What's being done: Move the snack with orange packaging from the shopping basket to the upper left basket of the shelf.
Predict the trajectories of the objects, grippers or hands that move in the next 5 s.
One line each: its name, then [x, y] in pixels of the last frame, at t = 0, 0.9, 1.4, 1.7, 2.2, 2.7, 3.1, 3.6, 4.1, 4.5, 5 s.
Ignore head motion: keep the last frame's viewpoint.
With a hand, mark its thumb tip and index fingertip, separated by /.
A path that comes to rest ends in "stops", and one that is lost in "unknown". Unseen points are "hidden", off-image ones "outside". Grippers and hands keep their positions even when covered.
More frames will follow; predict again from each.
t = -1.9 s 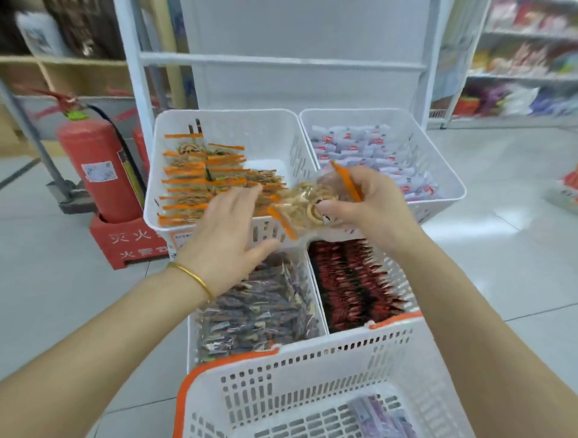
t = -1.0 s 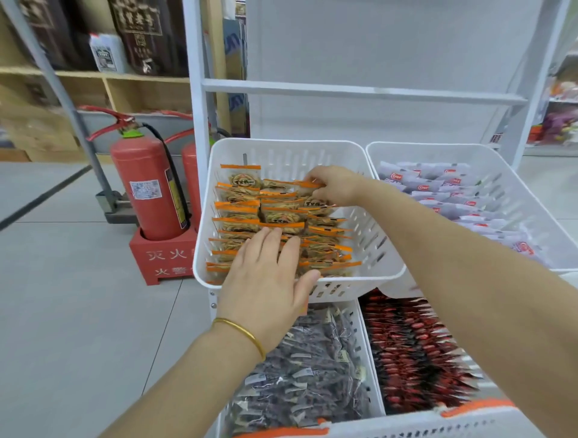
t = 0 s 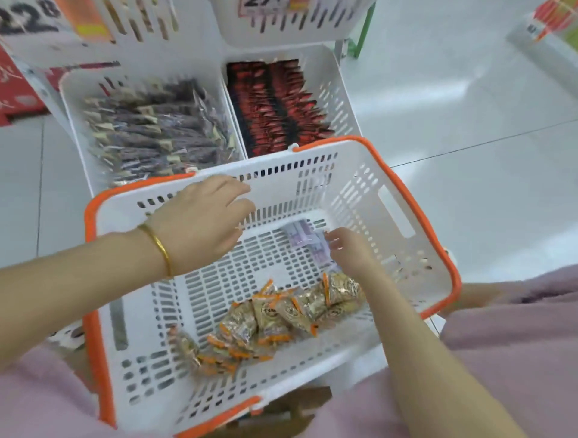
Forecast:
purple snack packet: [299, 233] [292, 235] [261, 191] [260, 170] [262, 163] [247, 211] [242, 218] [224, 187] [231, 161] [240, 152] outside
purple snack packet: [320, 248] [302, 238] [298, 200] [304, 181] [305, 266] [305, 266] [277, 271] [260, 223] [227, 181] [228, 150] outside
left hand: [230, 229]/[239, 210] [254, 222]/[263, 201] [255, 197]/[250, 189] [251, 174]/[250, 169] [250, 163]/[253, 166] [239, 217]/[238, 209] [236, 222]/[233, 216] [220, 185]/[224, 186] [249, 178]/[239, 167] [261, 192]/[244, 145] outside
right hand: [338, 250]/[328, 235] [297, 234]/[290, 227] [288, 135]/[269, 184] [299, 117]/[278, 152] [298, 179]/[288, 147] [288, 269]/[290, 248] [278, 286]/[290, 267] [276, 233]/[280, 220] [264, 190]/[277, 142] [263, 175]/[269, 153] outside

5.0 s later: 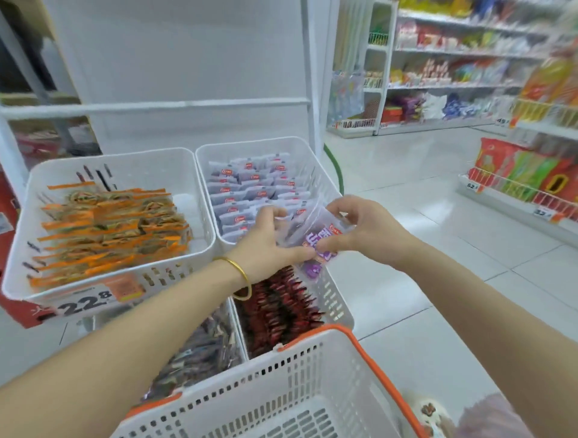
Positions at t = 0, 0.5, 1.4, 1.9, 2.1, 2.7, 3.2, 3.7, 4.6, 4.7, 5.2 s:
purple snack packet: [307, 233] [317, 165] [319, 148] [304, 175] [303, 171] hidden hidden hidden hidden hidden hidden
purple snack packet: [318, 240] [319, 160] [321, 148] [308, 184] [311, 187] hidden hidden hidden hidden hidden hidden
purple snack packet: hidden hidden hidden hidden hidden hidden hidden outside [294, 424] [286, 419] [273, 387]
left hand: [314, 249]/[289, 212] [304, 202]/[302, 183] [318, 191]/[321, 179] [304, 187]/[295, 166] [303, 184]/[295, 168] [308, 422]/[309, 383] outside/[290, 426] outside/[287, 421] outside/[293, 415] [286, 419]/[286, 397] [278, 394]/[269, 386]
right hand: [313, 248]/[321, 225] [316, 159]/[330, 153] [326, 142]/[330, 139] [315, 170]/[309, 165] [324, 161]/[314, 150] [350, 409]/[339, 393] outside [324, 430]/outside [310, 401]/[305, 407] [305, 390]/[298, 393] [290, 396]/[285, 392]

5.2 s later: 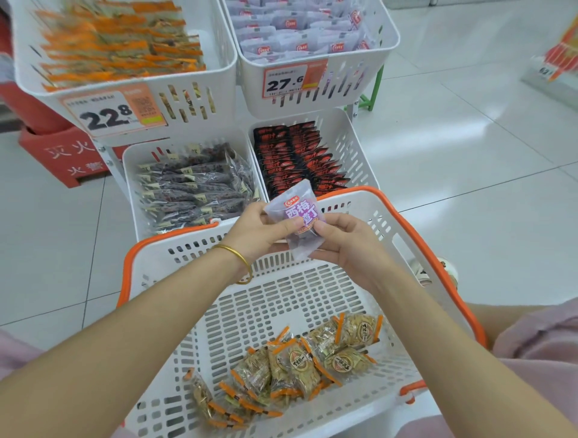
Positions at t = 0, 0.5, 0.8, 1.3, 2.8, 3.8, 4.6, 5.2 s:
purple snack packet: [296, 218] [294, 198] [325, 134] outside outside outside stops
left hand: [301, 220]/[293, 217] [298, 200]/[291, 187] [324, 142]/[309, 104] outside outside outside [269, 270]/[268, 240] [273, 310]/[276, 283]
right hand: [313, 225]/[307, 224] [309, 209]/[311, 197] [325, 132]/[320, 99] outside outside outside [337, 272]/[314, 252] [359, 340]/[349, 318]

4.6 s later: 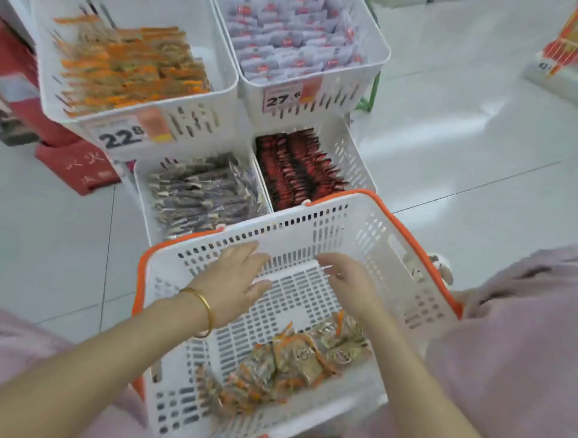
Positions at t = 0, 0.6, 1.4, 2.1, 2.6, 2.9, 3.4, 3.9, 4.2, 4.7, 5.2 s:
orange-edged snack packet: [350, 325] [353, 330] [311, 308] [252, 191] [265, 169] [265, 175] [224, 173] [223, 165] [218, 164] [234, 166] [233, 146]
orange-edged snack packet: [325, 334] [325, 334] [327, 321] [236, 193] [267, 177] [290, 148] [278, 152] [266, 147] [260, 146] [246, 169] [241, 148]
left hand: [272, 277]/[271, 249] [277, 313]/[280, 287] [277, 307]/[277, 281] [237, 187]/[245, 186] [245, 171]/[263, 164] [226, 171]/[235, 145] [226, 169]/[221, 163] [222, 168]/[216, 162] [221, 171]/[211, 164] [231, 148]/[234, 158] [223, 138]/[220, 134]
right hand: [336, 276]/[314, 257] [360, 339]/[350, 318] [312, 327]/[317, 307] [251, 176]/[244, 189] [280, 149]/[259, 166] [266, 151]/[257, 154] [273, 165]/[276, 150] [275, 153]/[274, 140] [275, 145]/[267, 140] [260, 166]/[249, 152] [236, 135]/[237, 122]

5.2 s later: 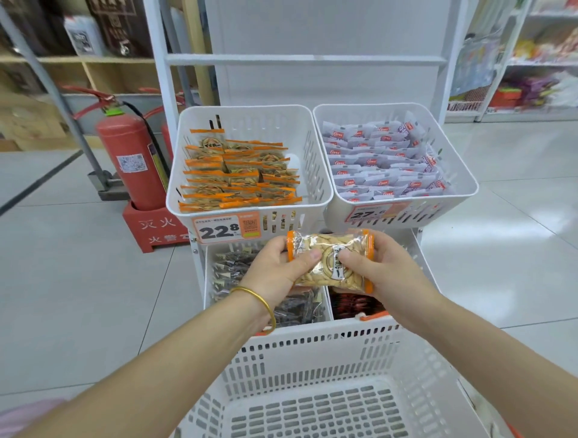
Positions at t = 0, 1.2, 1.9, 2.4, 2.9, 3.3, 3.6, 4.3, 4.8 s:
orange-edged snack packet: [329, 260] [311, 191] stops
orange-edged snack packet: [334, 261] [315, 190] stops
pair of orange-edged snack packets: outside outside outside outside [327, 354] [333, 332] [331, 270] [297, 155] [303, 175]
left hand: [321, 251]/[314, 243] [280, 277]/[284, 253] [271, 437]/[287, 395] [287, 426]/[289, 378] [313, 331]/[316, 348] [350, 357]/[333, 303] [339, 279]/[313, 209] [293, 182]/[288, 164] [291, 177]/[289, 159]
right hand: [337, 252]/[336, 238] [344, 283]/[330, 269] outside outside [337, 343]/[345, 328] [324, 316]/[344, 300] [322, 272]/[319, 225] [307, 140]/[310, 121] [304, 150]/[303, 146]

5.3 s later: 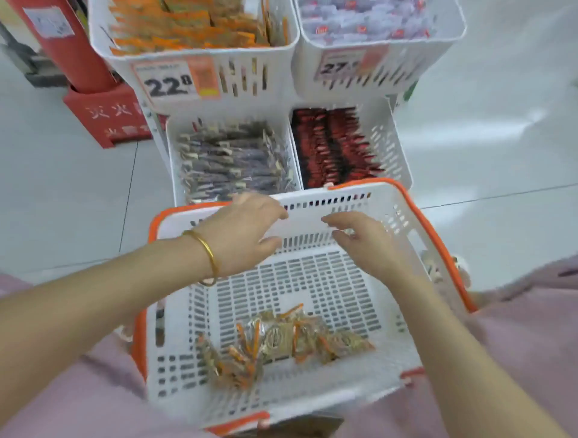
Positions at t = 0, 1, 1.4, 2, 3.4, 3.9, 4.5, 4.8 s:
pair of orange-edged snack packets: [336, 343] [340, 341] [329, 293] [309, 208] [271, 47] outside outside outside
left hand: [284, 230]/[291, 207] [299, 284]/[303, 265] [294, 255]/[281, 258] [277, 190]/[262, 164] [278, 88]/[239, 4] [229, 25]/[223, 21] [231, 25]/[222, 17] [233, 74]/[229, 70]
right hand: [333, 230]/[320, 217] [329, 356]/[321, 319] [317, 299]/[320, 278] [314, 221]/[305, 177] [271, 66]/[272, 41] outside outside [300, 56]/[289, 26]

